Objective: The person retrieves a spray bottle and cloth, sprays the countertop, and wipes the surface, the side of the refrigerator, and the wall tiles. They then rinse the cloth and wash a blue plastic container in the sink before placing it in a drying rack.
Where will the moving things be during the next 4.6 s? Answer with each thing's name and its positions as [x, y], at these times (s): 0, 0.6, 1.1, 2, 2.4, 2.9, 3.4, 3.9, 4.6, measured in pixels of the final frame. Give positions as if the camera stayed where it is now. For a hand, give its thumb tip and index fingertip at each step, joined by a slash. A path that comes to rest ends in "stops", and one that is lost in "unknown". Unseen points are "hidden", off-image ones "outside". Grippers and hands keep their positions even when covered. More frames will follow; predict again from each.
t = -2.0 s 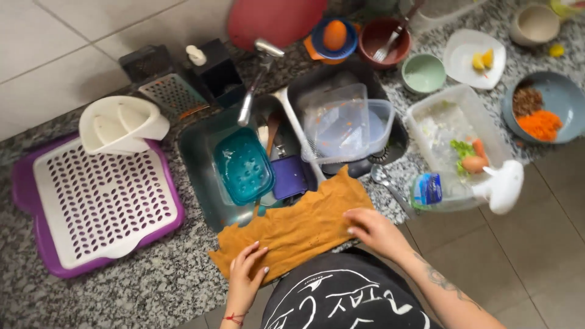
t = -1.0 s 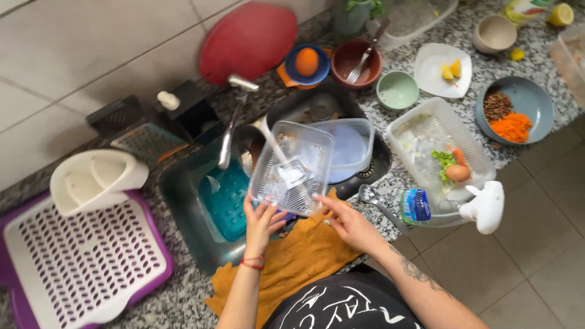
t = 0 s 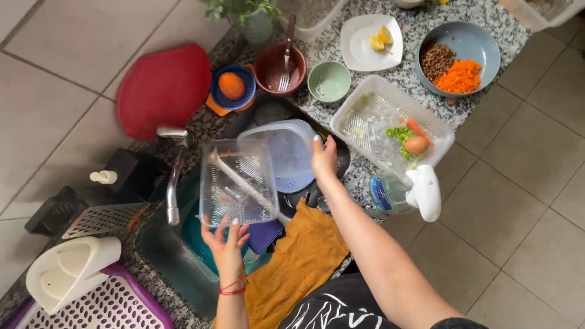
clear ribbed plastic tray: [239, 182] [247, 180] [238, 188] [250, 196] stops
yellow sponge: hidden hidden [314, 135] [182, 266] [123, 195] [117, 189] [211, 209] [197, 236] hidden
chrome faucet handle: [172, 133] [172, 133] [172, 133] [172, 133] [172, 133] [172, 133] [181, 131] [160, 142] [160, 142]
left hand: [233, 222]/[206, 216] [238, 223]/[215, 217] [236, 231]/[216, 227] [168, 270]/[169, 263] [86, 208]/[64, 195] [96, 198]/[92, 177] [173, 130]/[164, 120] [165, 171]/[132, 152] [207, 321]/[211, 313]
right hand: [318, 137]/[330, 136] [318, 132]/[315, 136] [311, 152]/[313, 144] [141, 190]/[134, 183] [122, 187]/[126, 172] [118, 180]/[119, 173] [207, 211]/[214, 193] [190, 232]/[188, 215] [178, 227]/[191, 221]

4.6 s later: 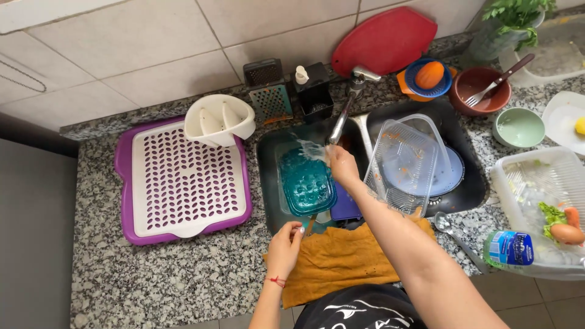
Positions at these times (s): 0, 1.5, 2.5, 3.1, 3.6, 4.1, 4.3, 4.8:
yellow sponge: hidden [319, 155] [350, 195] stops
teal plastic lid: [307, 181] [305, 181] [306, 173] [300, 172] [323, 170] [319, 172] [319, 169] [321, 156]
left hand: [301, 229]/[302, 227] [302, 209]/[292, 185] [292, 203]/[300, 173] [287, 209]/[307, 178] [299, 199]/[272, 181] [311, 205]/[296, 176] [307, 207]/[295, 183] [295, 152]/[282, 135]
right hand: [329, 145]/[328, 150] [318, 157]/[315, 152] [350, 71]/[359, 66] [363, 65]/[378, 47] [353, 149]/[347, 148] [316, 144]/[319, 128] [290, 169]/[291, 143] [348, 143]/[348, 142]

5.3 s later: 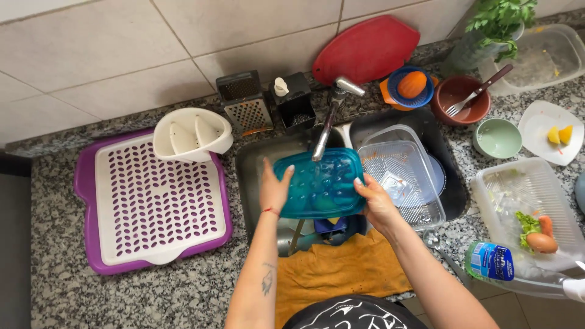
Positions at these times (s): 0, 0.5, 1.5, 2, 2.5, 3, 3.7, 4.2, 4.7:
teal plastic lid: [319, 183] [300, 191] [318, 180] [292, 180] [300, 181] [283, 196] [338, 171] [275, 187] [325, 179]
left hand: [293, 167]/[267, 160] [255, 229]/[278, 217] [278, 181]/[261, 174] [268, 191]/[284, 185] [271, 194]/[290, 187] [253, 207]/[269, 198] [293, 182]/[288, 175] [226, 191]/[220, 179] [307, 170]/[290, 155]
right hand: [354, 178]/[350, 173] [326, 173]/[326, 167] [356, 158]/[356, 150] [284, 174]/[288, 152] [278, 195]/[276, 166] [291, 174]/[297, 150] [379, 156]/[381, 140] [317, 172]/[316, 168] [363, 172]/[361, 164]

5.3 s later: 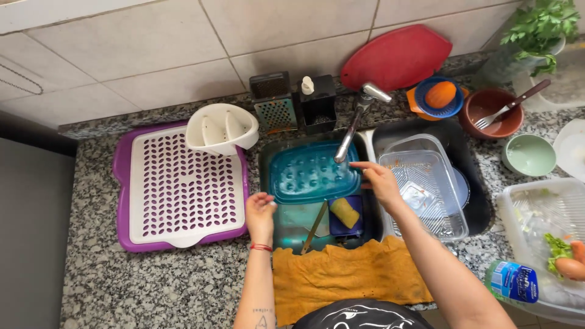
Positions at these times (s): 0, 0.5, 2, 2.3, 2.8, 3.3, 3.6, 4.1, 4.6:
yellow sponge: [345, 212] [345, 212] [336, 207] [337, 188] [349, 203] [326, 191] [322, 182] [330, 175] [337, 167]
teal plastic lid: [314, 172] [339, 181] [166, 194] stops
small purple lid with printed picture: [346, 217] [346, 217] [346, 217] [346, 217] [347, 202] [333, 184] [329, 184] [325, 188] [315, 173]
left hand: [275, 204]/[263, 195] [293, 186]/[282, 178] [170, 238]/[173, 204] [300, 220]/[303, 203] [341, 222]/[335, 222] [323, 211]/[309, 183] [321, 207]/[307, 181] [314, 181]/[321, 181] [298, 171]/[315, 164]
right hand: [367, 173]/[355, 164] [380, 204]/[388, 195] [342, 222]/[345, 210] [342, 201]/[342, 185] [354, 215]/[351, 203] [327, 202]/[326, 195] [324, 192]/[323, 185] [344, 171]/[341, 175] [336, 174]/[343, 170]

